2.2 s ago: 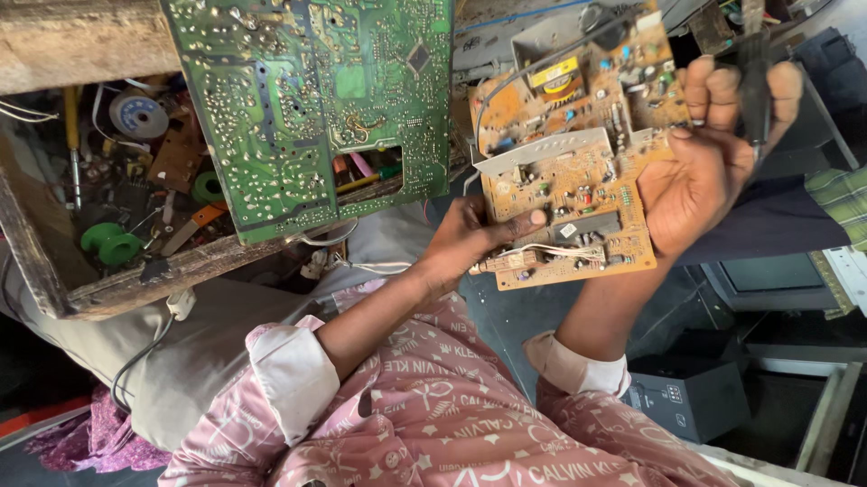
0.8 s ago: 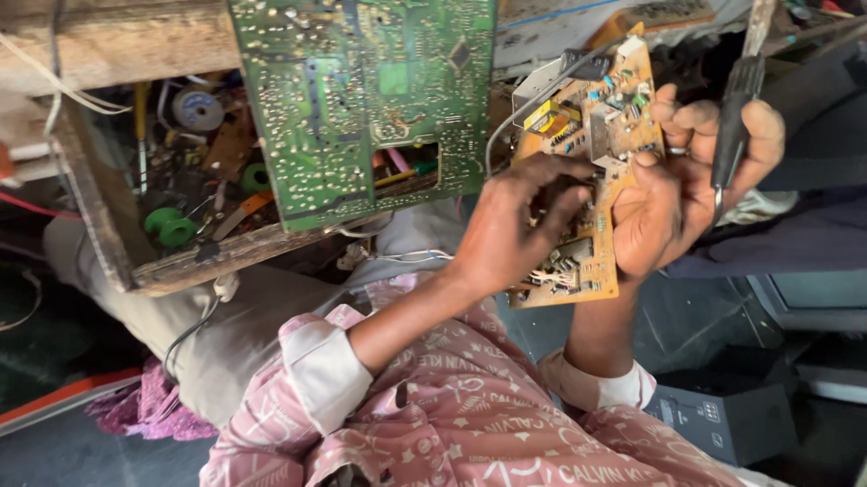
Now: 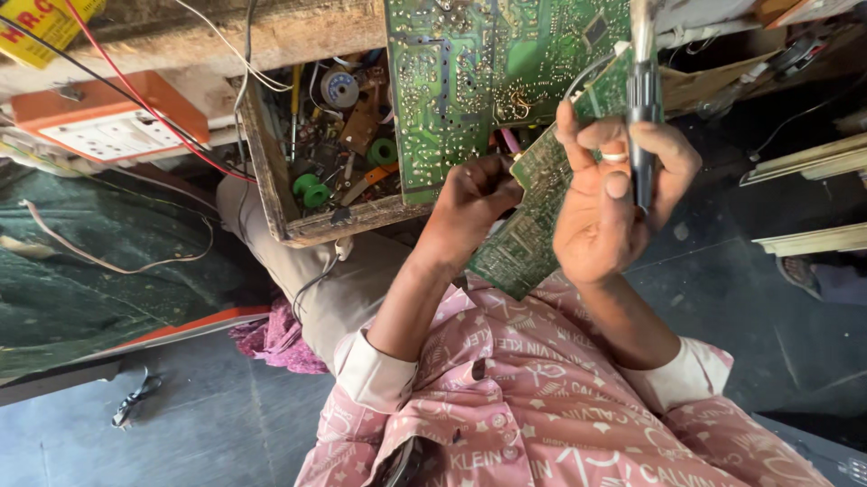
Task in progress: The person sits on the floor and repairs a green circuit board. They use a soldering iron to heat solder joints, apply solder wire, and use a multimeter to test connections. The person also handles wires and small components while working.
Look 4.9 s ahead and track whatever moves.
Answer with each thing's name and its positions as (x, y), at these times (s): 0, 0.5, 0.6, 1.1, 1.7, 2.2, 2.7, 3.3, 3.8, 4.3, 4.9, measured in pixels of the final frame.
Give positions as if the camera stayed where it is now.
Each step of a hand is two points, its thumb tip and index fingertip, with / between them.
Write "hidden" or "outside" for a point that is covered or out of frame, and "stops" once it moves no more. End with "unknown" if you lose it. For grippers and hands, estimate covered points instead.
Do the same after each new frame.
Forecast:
small circuit board with tan top and green underside: (553, 183) (568, 169) stops
black-handled soldering iron: (643, 81) (672, 213) (666, 218) (650, 220) (653, 221) (651, 214) (665, 230) (657, 216) (653, 217) (651, 218) (646, 214)
left hand: (524, 188)/(532, 177) (505, 189)/(516, 177) (503, 189)/(514, 174) (504, 190)/(516, 174) (504, 192)/(517, 168) (505, 192)/(518, 168) (502, 193)/(517, 167) (504, 189)/(515, 167) (504, 186)/(517, 168) (505, 184)/(512, 180) (497, 187)/(502, 183)
right hand: (619, 178)/(646, 138) (743, 254)/(722, 217) (736, 251)/(707, 224) (707, 238)/(687, 219) (708, 242)/(698, 225) (705, 232)/(690, 220) (716, 248)/(710, 229) (715, 236)/(703, 219) (705, 239)/(708, 219) (703, 237)/(702, 218) (700, 232)/(701, 217)

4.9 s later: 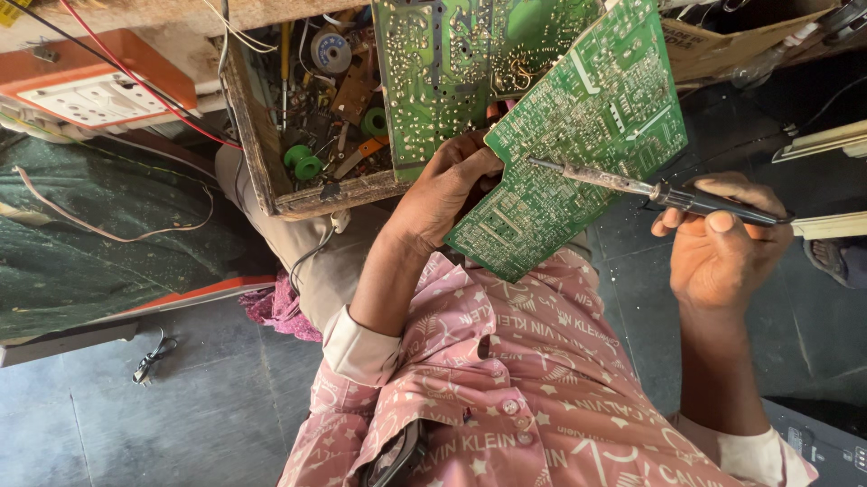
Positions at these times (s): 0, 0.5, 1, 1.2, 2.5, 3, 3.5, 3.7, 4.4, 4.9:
small circuit board with tan top and green underside: (574, 143) (574, 144) (575, 145) (573, 147) (538, 168) (530, 170) (508, 175) (559, 181) (593, 168) hidden
left hand: (497, 161)/(503, 157) (500, 160)/(507, 155) (497, 155)/(501, 156) (495, 152)/(499, 154) (441, 142)/(454, 130) (430, 141)/(453, 134) (408, 158)/(424, 154) (484, 212)/(489, 188) (588, 232)/(586, 219) (584, 233)/(583, 229)
right hand: (716, 216)/(719, 198) (723, 219)/(720, 200) (733, 212)/(715, 196) (738, 204)/(714, 200) unknown

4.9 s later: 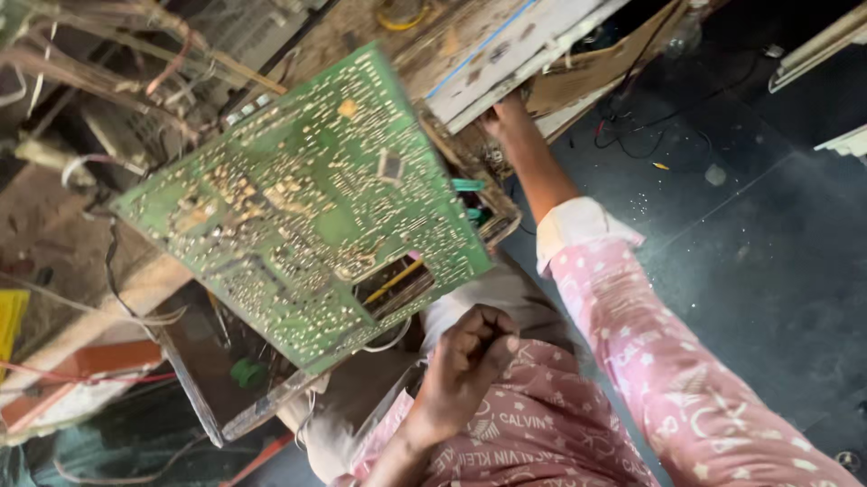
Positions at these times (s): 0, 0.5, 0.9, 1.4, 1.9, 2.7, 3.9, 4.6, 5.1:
tiny black component with metal legs: hidden hidden (377, 324) (342, 321) (340, 329) hidden hidden hidden (298, 323)
small round yellow flux tin: (402, 12) hidden hidden hidden hidden hidden hidden hidden (326, 296)
left hand: (514, 346)/(513, 341) (459, 342)/(466, 326) (368, 337)/(364, 320) (331, 340)/(323, 326) (327, 352)/(314, 336) (321, 353)/(309, 337) (280, 324)/(275, 315) (293, 316)/(285, 304) (292, 329)/(274, 322)
right hand: (489, 54)/(476, 61) (547, 160)/(545, 154) (413, 331)/(398, 308) (360, 319)/(354, 306) (356, 314)/(356, 313) (355, 319)/(351, 314) outside outside (330, 325)/(311, 275)

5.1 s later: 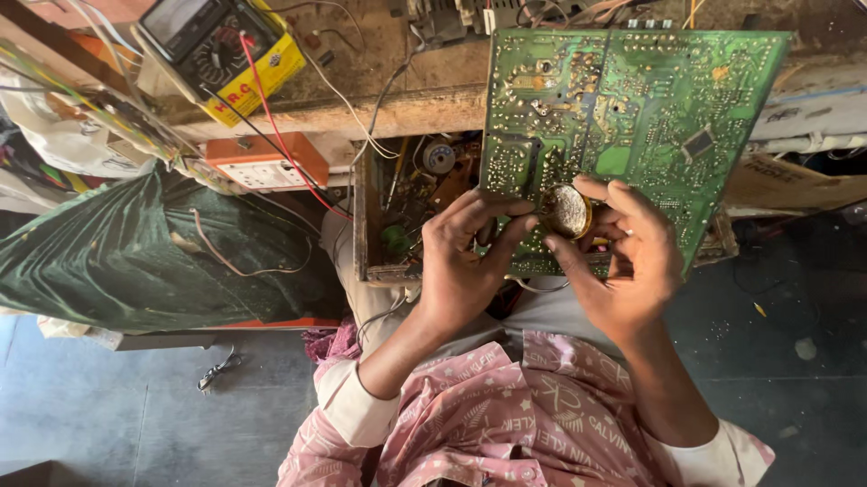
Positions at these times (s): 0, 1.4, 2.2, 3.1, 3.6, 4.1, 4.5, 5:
tiny black component with metal legs: (539, 216) (518, 209) (529, 206) (525, 204) (523, 203) (508, 194) stops
small round yellow flux tin: (569, 211) (824, 84) hidden hidden hidden hidden hidden hidden
left hand: (525, 220)/(523, 204) (511, 216)/(512, 198) (519, 214)/(520, 200) (522, 218)/(523, 206) (516, 213)/(518, 198) (502, 204)/(504, 188) stops
right hand: (553, 236)/(616, 182) (780, 122)/outside (844, 5)/(845, 1) unknown

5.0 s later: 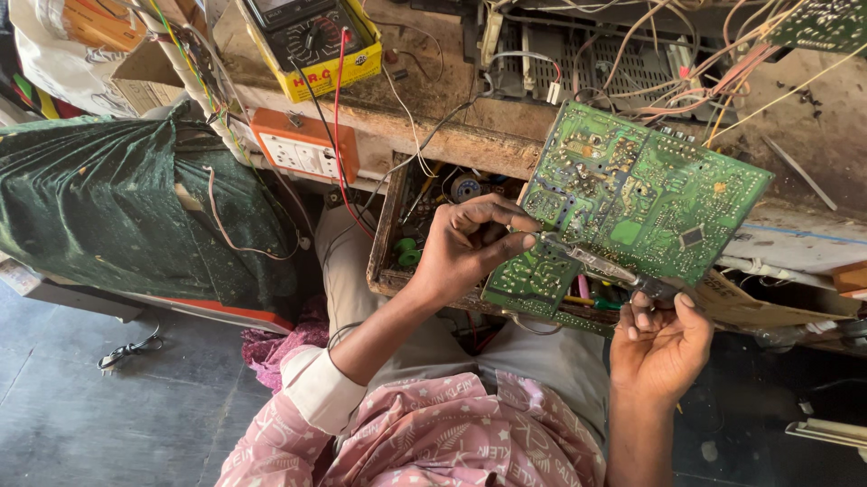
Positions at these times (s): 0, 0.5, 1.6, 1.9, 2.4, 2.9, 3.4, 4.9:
black-handled soldering iron: (642, 283) (642, 282) (678, 277) (606, 247) (610, 207) (663, 228) (658, 226) (660, 281)
tiny black component with metal legs: (538, 235) (539, 236) (530, 223) (520, 226) (522, 239) (559, 257) (558, 255) (537, 227)
left hand: (529, 243)/(534, 229) (530, 245)/(534, 231) (523, 228)/(525, 221) (504, 232)/(510, 223) (520, 245)/(529, 244) (544, 263)/(551, 253) (545, 262)/(548, 249) (526, 236)/(532, 226)
right hand: (691, 301)/(668, 297) (687, 300)/(672, 298) (725, 318)/(704, 298) (592, 291)/(624, 270) (542, 256)/(588, 241) (566, 268)/(651, 267) (565, 272)/(648, 268) (726, 300)/(682, 287)

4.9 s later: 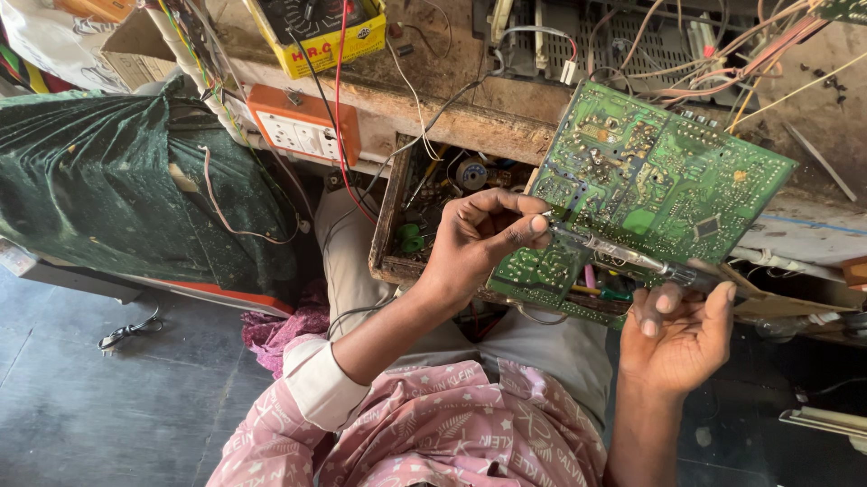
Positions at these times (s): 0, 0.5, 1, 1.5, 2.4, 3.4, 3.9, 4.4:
black-handled soldering iron: (671, 272) (695, 276) outside hidden hidden hidden hidden hidden
tiny black component with metal legs: (547, 215) (543, 212) (524, 220) (548, 242) (600, 284) (618, 296) (620, 303) (620, 306)
thin metal tweezers: (816, 156) (816, 156) (816, 156) (816, 156) outside hidden hidden hidden
left hand: (535, 224)/(542, 213) (532, 221)/(536, 212) (514, 229)/(522, 214) (541, 246)/(548, 236) (587, 289)/(591, 275) (602, 304)/(606, 294) (605, 315)/(609, 306) (603, 317)/(604, 305)
right hand: (738, 293)/(693, 278) (759, 302)/(716, 292) outside unknown

